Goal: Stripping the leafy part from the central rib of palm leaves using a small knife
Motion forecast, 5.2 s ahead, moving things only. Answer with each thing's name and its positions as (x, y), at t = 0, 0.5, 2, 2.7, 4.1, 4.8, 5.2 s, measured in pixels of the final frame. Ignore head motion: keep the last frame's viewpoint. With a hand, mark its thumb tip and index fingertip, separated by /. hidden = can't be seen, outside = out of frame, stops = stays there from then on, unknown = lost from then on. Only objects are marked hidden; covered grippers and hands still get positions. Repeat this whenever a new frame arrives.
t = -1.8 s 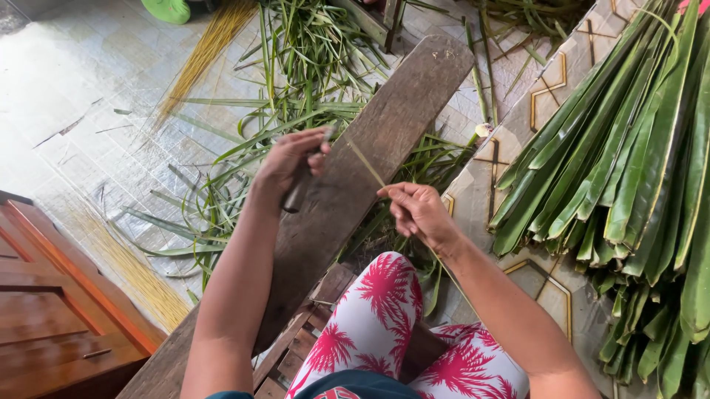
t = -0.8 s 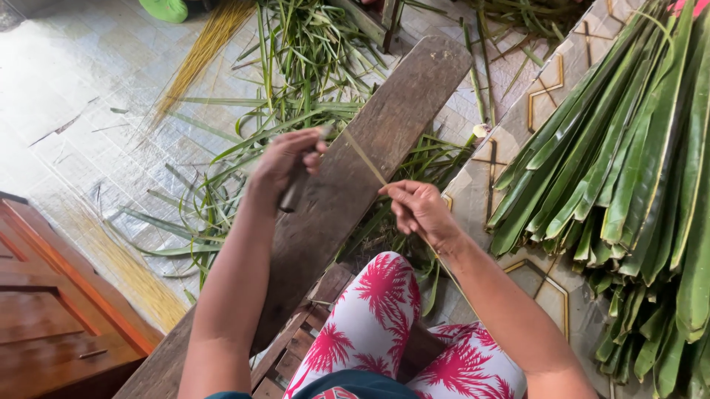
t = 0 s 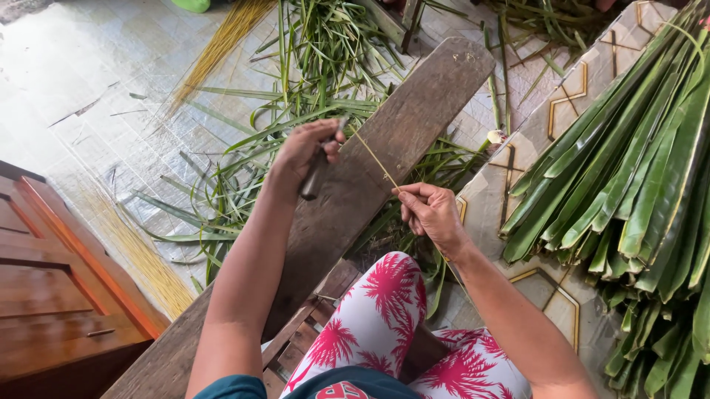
small dark-handled knife: (322, 158) (346, 171) (374, 164) hidden (238, 120) (240, 121) (182, 195)
thin yellow palm rib: (422, 224) (428, 224) (431, 225) (398, 188) hidden hidden hidden
left hand: (335, 127)/(338, 123) (363, 146)/(369, 139) (394, 172)/(386, 163) (304, 122)/(301, 119) (248, 128)/(248, 132) (255, 128)/(252, 133) (239, 148)/(239, 150)
right hand: (400, 193)/(394, 188) (405, 187)/(398, 185) (407, 186)/(399, 183) (406, 192)/(397, 193) (288, 286)/(286, 232) (349, 145)/(372, 116) (400, 128)/(429, 110)

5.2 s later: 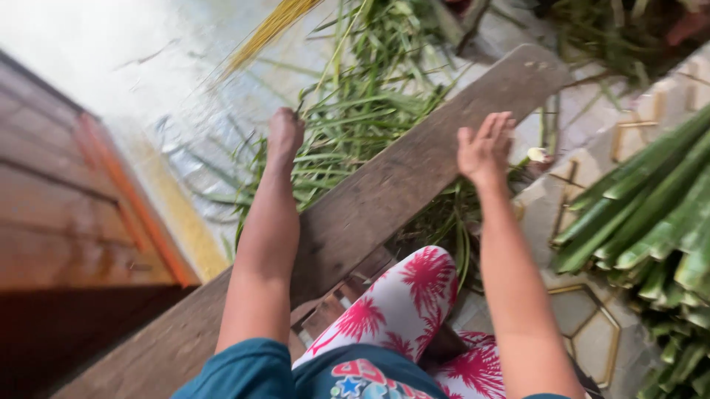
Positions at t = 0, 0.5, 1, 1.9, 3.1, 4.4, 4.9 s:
small dark-handled knife: (238, 156) (157, 227) (167, 241) (233, 159) (480, 185) (461, 186) (469, 172)
left hand: (297, 121)/(296, 124) (154, 237)/(153, 235) (170, 246)/(160, 250) (246, 178)/(244, 188) (511, 184)/(517, 185) (494, 186)/(492, 184) (501, 165)/(508, 166)
right hand: (463, 130)/(495, 117) (483, 135)/(519, 126) (481, 139)/(519, 129) (510, 159)/(520, 154) (535, 138)/(512, 145) unknown

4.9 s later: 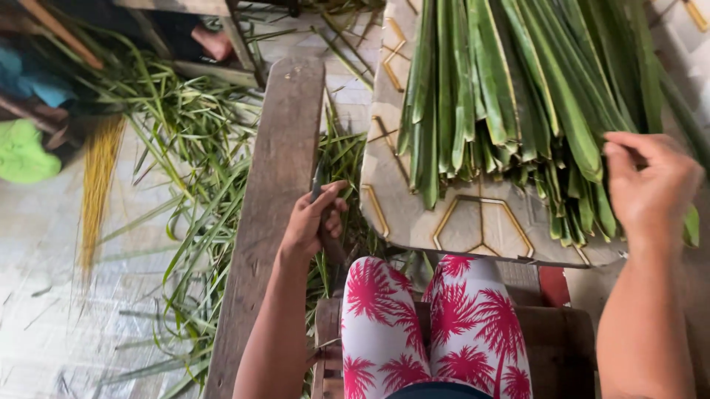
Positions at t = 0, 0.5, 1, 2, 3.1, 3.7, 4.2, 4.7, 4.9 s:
small dark-handled knife: (322, 211) (353, 211) (355, 212) (330, 202) (310, 190) (317, 192) (321, 190) (334, 191) (333, 190)
long green palm leaf: hidden (553, 68) (554, 76) (251, 68) (232, 169) (234, 163) (287, 135) (321, 103) (316, 114)
left hand: (338, 190)/(348, 184) (371, 194)/(378, 192) (374, 195)/(380, 193) (343, 179)/(353, 174) (321, 162)/(320, 171) (327, 163)/(325, 170) (334, 166)/(329, 176) (354, 171)/(353, 180) (351, 175)/(351, 181)
right hand: (617, 145)/(612, 136) (554, 156)/(561, 167) (557, 162)/(560, 178) (403, 188)/(398, 194) (371, 172)/(368, 167) (370, 172)/(371, 163) (359, 195)/(361, 193) (359, 200)/(352, 201) (360, 200)/(354, 202)

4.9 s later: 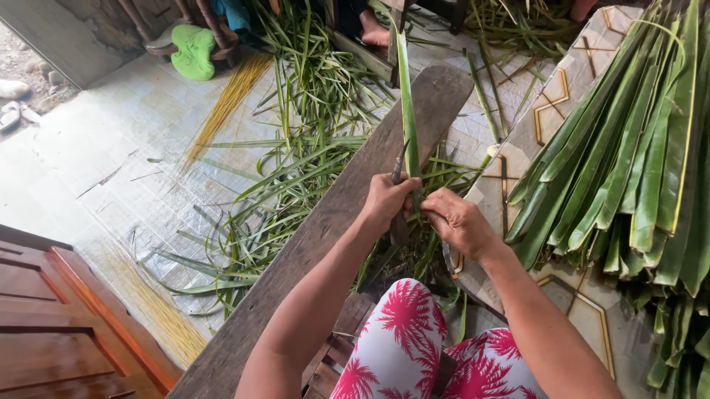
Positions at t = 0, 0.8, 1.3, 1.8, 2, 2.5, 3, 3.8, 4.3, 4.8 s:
small dark-handled knife: (396, 188) (401, 191) (404, 188) (408, 186) (405, 186) (426, 231) (424, 235) (437, 220) (429, 220) (430, 213)
long green palm leaf: (407, 111) (357, 90) (380, 87) (387, 69) (374, 73) (426, 84) (421, 82) (338, 97) (343, 98) (349, 88)
left hand: (419, 180)/(416, 186) (423, 175)/(419, 180) (428, 181)/(426, 181) (432, 181)/(429, 188) (430, 179)/(426, 185) (440, 181)/(441, 182) (444, 190)/(451, 191) (449, 189)/(447, 189) (438, 182)/(438, 183) (442, 189)/(443, 191)
right hand: (421, 208)/(414, 208) (439, 187)/(442, 184) (425, 203)/(435, 184) (425, 201)/(430, 195) (426, 198)/(423, 200) (475, 169)/(471, 181) (473, 170)/(471, 186) (458, 188)/(460, 193) (453, 191)/(460, 177) (452, 193)/(465, 202)

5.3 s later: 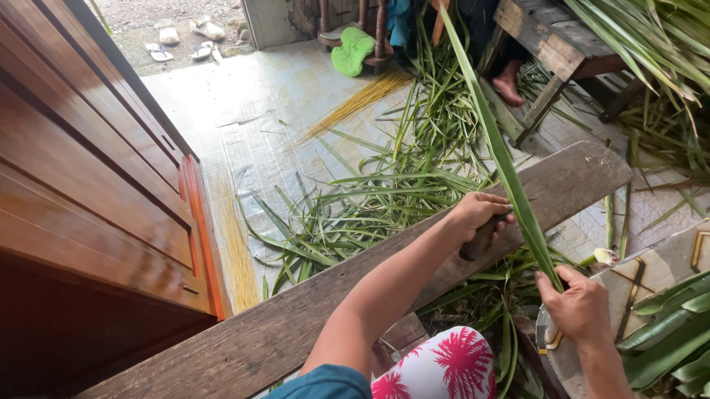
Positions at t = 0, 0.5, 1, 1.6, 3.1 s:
small dark-handled knife: (490, 227) (511, 251) (525, 271) (540, 272) (521, 255)
long green palm leaf: (499, 150) (544, 192) (574, 185) (555, 177) (556, 228)
left hand: (511, 206)/(514, 204) (539, 234)/(545, 236) (555, 260)/(558, 262) (562, 261)/(568, 265) (543, 237)/(552, 242)
right hand: (538, 276)/(543, 281) (617, 261)/(556, 262) (540, 273)/(538, 275) (572, 276)/(582, 279) outside

